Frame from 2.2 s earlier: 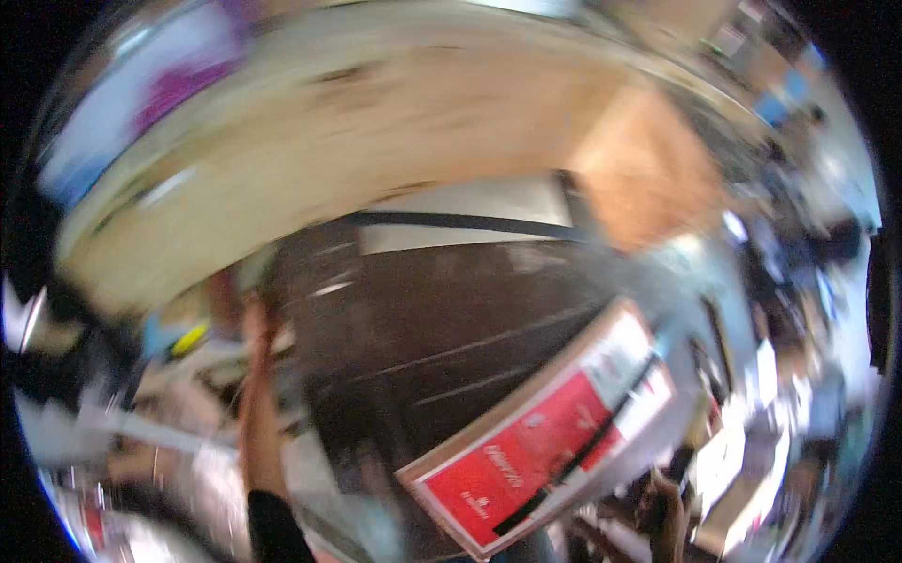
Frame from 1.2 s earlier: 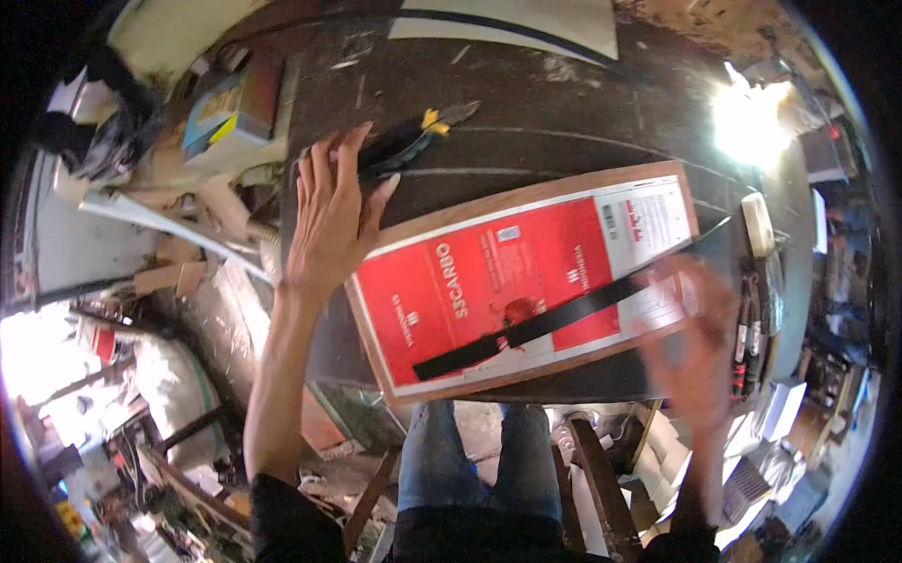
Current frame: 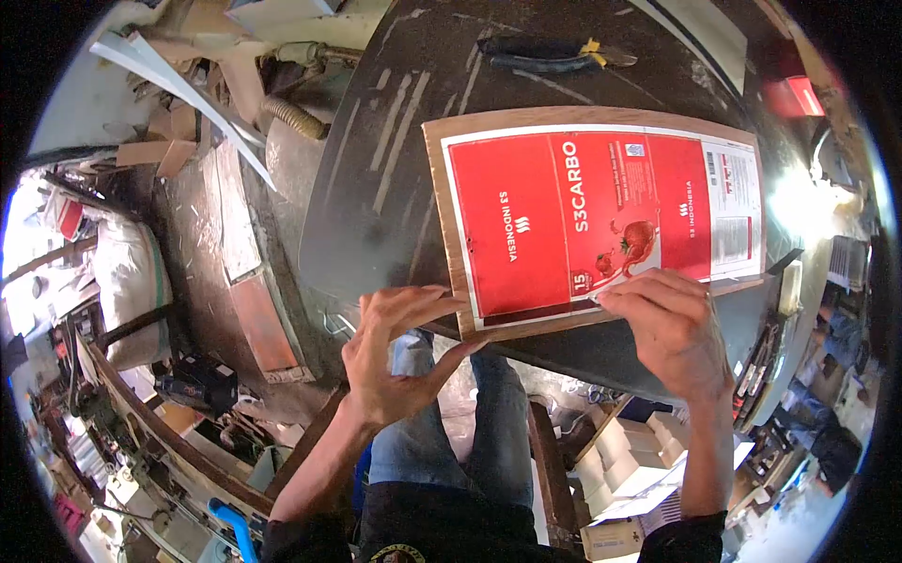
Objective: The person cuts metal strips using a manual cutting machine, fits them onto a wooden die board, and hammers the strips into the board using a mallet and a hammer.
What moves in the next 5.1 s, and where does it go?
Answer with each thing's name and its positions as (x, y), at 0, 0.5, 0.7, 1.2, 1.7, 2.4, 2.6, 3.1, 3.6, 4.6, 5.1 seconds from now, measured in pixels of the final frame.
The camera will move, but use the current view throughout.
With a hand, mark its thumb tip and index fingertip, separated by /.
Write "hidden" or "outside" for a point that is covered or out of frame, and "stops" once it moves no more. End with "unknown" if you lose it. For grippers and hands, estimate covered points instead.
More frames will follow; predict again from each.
wooden die board with red and white print: (606, 218) (605, 214) (602, 215) (597, 218) (607, 215) (604, 200) (604, 212) (617, 210) (624, 211) (640, 208) (641, 218)
long notched metal strip: (641, 297) (626, 296) (626, 298) (640, 297) (660, 285) (625, 273) (653, 288) (656, 290) (666, 292) (679, 282) (657, 290)
cream mallet with black handle: (786, 310) (786, 310) (786, 310) (786, 310) (786, 310) (790, 306) (783, 383) (559, 370) (614, 376) (672, 334) (684, 363)
left hand: (469, 345)/(436, 285) (482, 339)/(456, 279) (483, 341)/(456, 275) (476, 325)/(495, 314) (475, 322)/(493, 317) (441, 314)/(455, 306) (463, 322)/(479, 317) (468, 324)/(482, 323) (529, 334)/(545, 318) (595, 307)/(610, 301) (555, 306)/(580, 295)
right hand: (630, 315)/(610, 296) (623, 306)/(611, 293) (624, 306)/(610, 293) (629, 310)/(613, 297) (633, 309)/(613, 295) (782, 332)/(784, 331) (750, 410)/(781, 394) (523, 425)/(601, 372) (565, 435)/(650, 381) (629, 395)/(700, 344) (648, 424)/(707, 366)

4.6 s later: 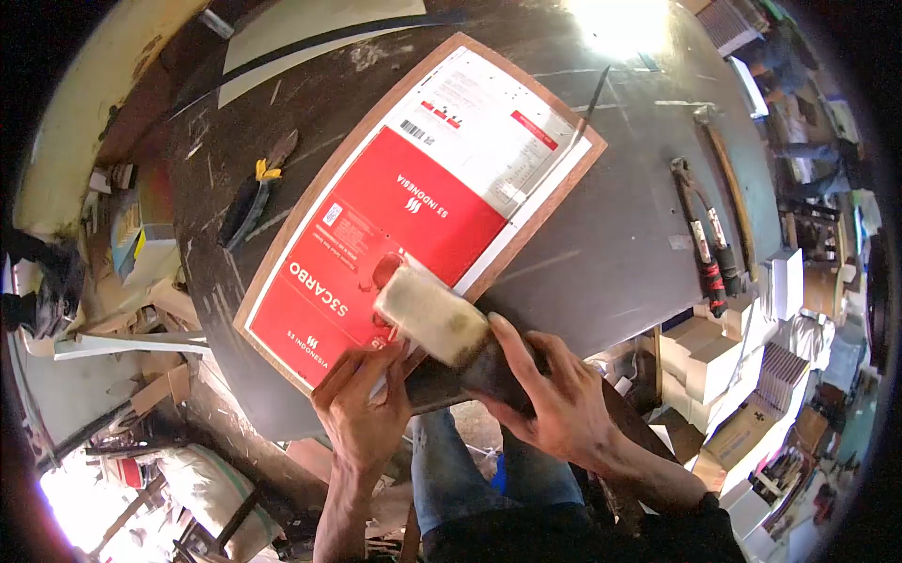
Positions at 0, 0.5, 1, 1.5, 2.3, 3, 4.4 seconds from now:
wooden die board with red and white print: (409, 225) (414, 233) (431, 220) (437, 201) (435, 204) (431, 214) (424, 222)
long notched metal strip: (486, 253) (492, 268) (510, 256) (536, 227) (532, 226) (522, 238) (500, 258)
cream mallet with black handle: (458, 338) (487, 357) (594, 303) (662, 250) (598, 225) (584, 237) (577, 248)
left hand: (390, 360)/(392, 350) (369, 377)/(373, 360) (510, 269)/(505, 231) (531, 242)/(541, 213) (529, 244)/(541, 210) (531, 249)/(537, 217) (493, 283)/(492, 247)
right hand: (482, 404)/(502, 321) (521, 419)/(542, 327) (595, 376)/(642, 289) (660, 303)/(687, 250) (609, 300)/(650, 217) (593, 307)/(626, 222) (582, 317)/(617, 231)

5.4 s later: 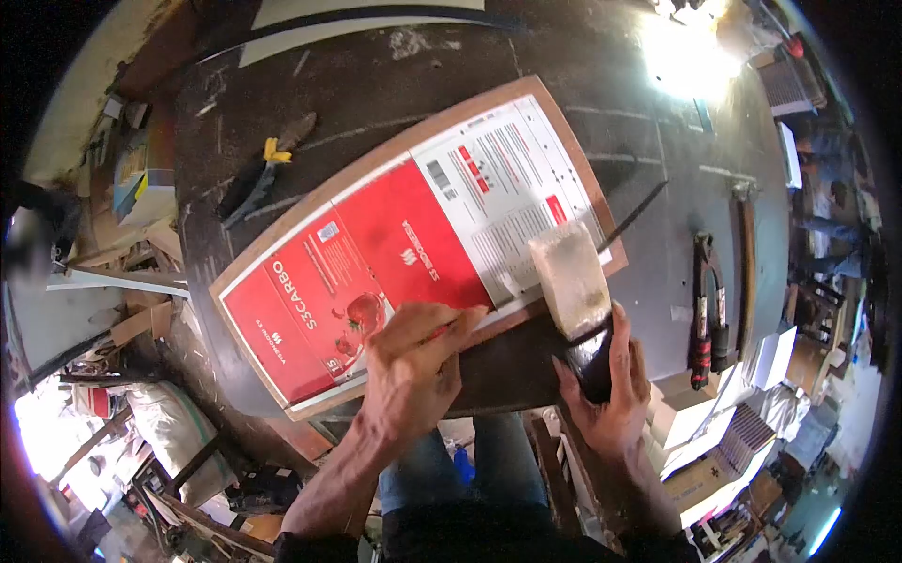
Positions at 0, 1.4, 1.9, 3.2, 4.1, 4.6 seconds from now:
wooden die board with red and white print: (416, 246) (407, 267) (402, 269) (402, 269) (402, 269) (398, 290)
long notched metal strip: (486, 312) (482, 355) (492, 361) (390, 366) stops
cream mallet with black handle: (581, 310) (682, 356) (682, 356) (741, 255) (740, 276) (740, 276)
left hand: (450, 339)/(481, 310) (523, 358)/(532, 329) (526, 349)/(550, 331) (511, 447)/(515, 400) (345, 503)/(344, 478) (227, 288)/(199, 232)
right hand: (562, 370)/(620, 305) (670, 395)/(696, 366) (705, 388)/(663, 375) (763, 304)/(772, 282) (647, 358)/(656, 337) (512, 396)/(501, 373)

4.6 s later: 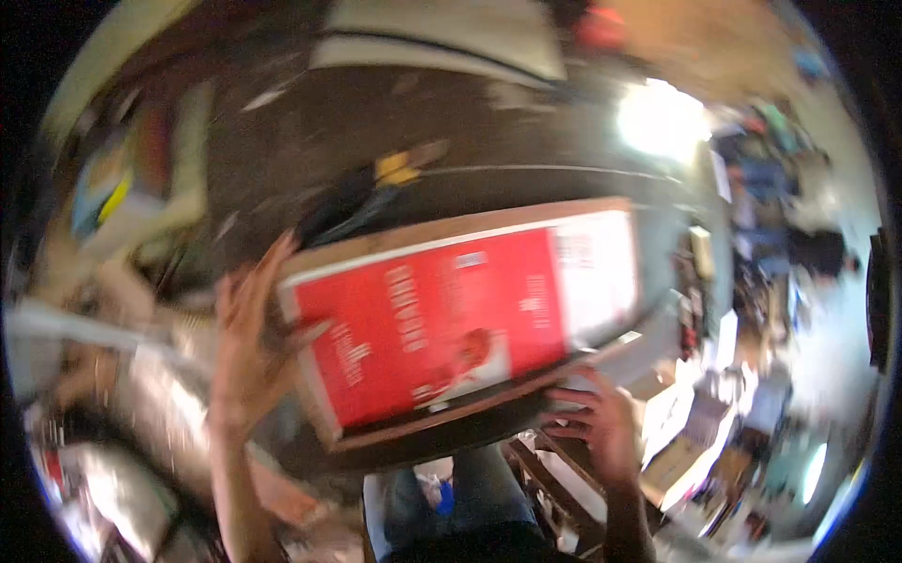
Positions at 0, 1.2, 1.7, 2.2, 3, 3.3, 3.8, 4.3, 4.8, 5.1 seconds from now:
wooden die board with red and white print: (465, 321) (502, 293) (502, 293) (502, 293) (515, 291) (521, 290) (525, 293) (528, 294) stops
long notched metal strip: (493, 390) (493, 390) (493, 390) (493, 390) (538, 230) (550, 231) (566, 234) (579, 236) (593, 238) (599, 260)
yellow and black cutting pliers: (366, 194) (335, 332) (196, 345) (569, 147) (638, 173) stops
ball-peen hammer with wooden handle: hidden (727, 248) (693, 398) (656, 394) (659, 387) (657, 390) (656, 382) (658, 383) (660, 381) (714, 340)
left hand: (306, 326)/(274, 250) (372, 349)/(306, 320) (239, 361)/(200, 316) (650, 217)/(612, 181) (623, 281)/(632, 280) (625, 281)/(634, 279) (623, 279)/(632, 278) (622, 278)/(629, 276) (619, 278)/(628, 275) (616, 332)/(620, 330)
right hand: (611, 380)/(578, 373) (730, 264)/(731, 253) (710, 384)/(687, 383) (679, 372)/(650, 375) (677, 364)/(648, 371) (675, 368)/(648, 375) (671, 361)/(645, 372) (670, 358)/(647, 368) (672, 357)/(646, 368) (712, 343)/(710, 334)

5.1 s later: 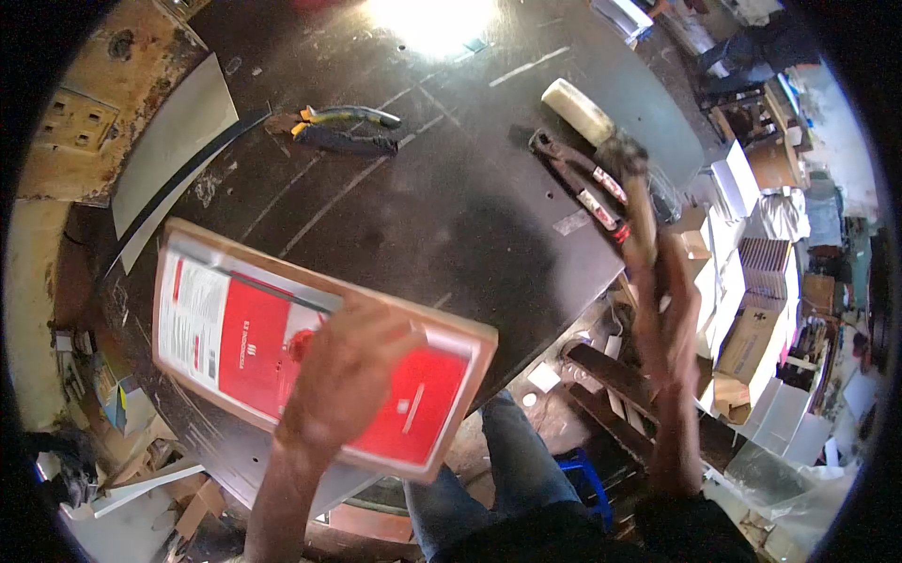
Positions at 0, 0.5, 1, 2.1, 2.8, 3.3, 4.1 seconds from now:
wooden die board with red and white print: (310, 352) (303, 326) (303, 347) (303, 378) stops
long notched metal strip: (303, 300) (303, 300) (303, 300) (382, 406) (386, 402) (382, 408) (355, 444)
ball-peen hammer with wooden handle: (641, 246) (649, 147) stops
small metal marking blade: hidden hidden (573, 229) (427, 388) (420, 392) (418, 393) hidden
left hand: (400, 348)/(409, 341) (351, 465)/(340, 456) (315, 464)/(314, 459) (386, 419)/(385, 399) (385, 416)/(386, 401) (383, 421)/(384, 400) (321, 469)/(312, 467)
right hand: (641, 252)/(638, 234) (624, 175)/(618, 143) (580, 239)/(576, 217) (443, 406)/(436, 385) (436, 404)/(428, 389) (432, 411)/(425, 395) (464, 303)/(451, 302)

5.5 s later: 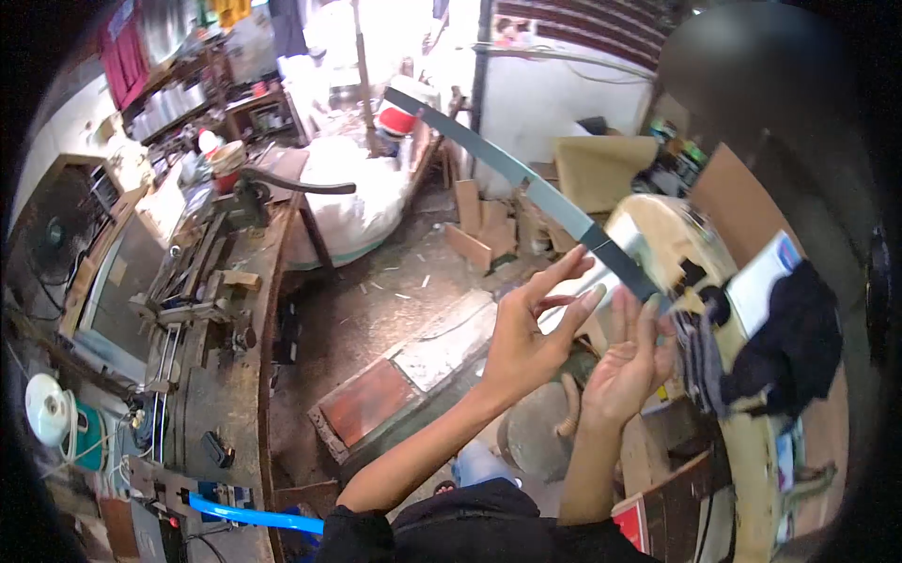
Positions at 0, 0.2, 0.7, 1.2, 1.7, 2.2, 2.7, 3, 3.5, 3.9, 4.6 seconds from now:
long notched metal strip: (524, 179) (439, 135) (251, 106) (154, 220) (188, 257) (189, 260) (219, 213) (217, 212) (224, 198) stops
curved lever of manual cutting machine: (296, 184) (296, 184) (296, 184) (296, 184) (286, 193) (265, 168) (245, 154) (247, 158) (259, 165) (269, 168) (274, 169)
left hand: (590, 305)/(573, 253) (510, 198)/(497, 181) (264, 151)/(261, 149) (141, 248)/(140, 250) (142, 281)/(142, 281) (140, 285)/(139, 286) (201, 241)/(200, 242) (203, 240)/(202, 233) (213, 225)/(214, 217) stops
right hand: (654, 306)/(655, 308) (546, 220)/(549, 227) (414, 176)/(415, 179) (324, 155)/(328, 167) (300, 187)/(315, 194) (272, 146)/(291, 139) (248, 131)/(263, 116) (247, 130)/(260, 119) (256, 133)/(266, 124) (260, 137)/(273, 131) (264, 139)/(279, 135)

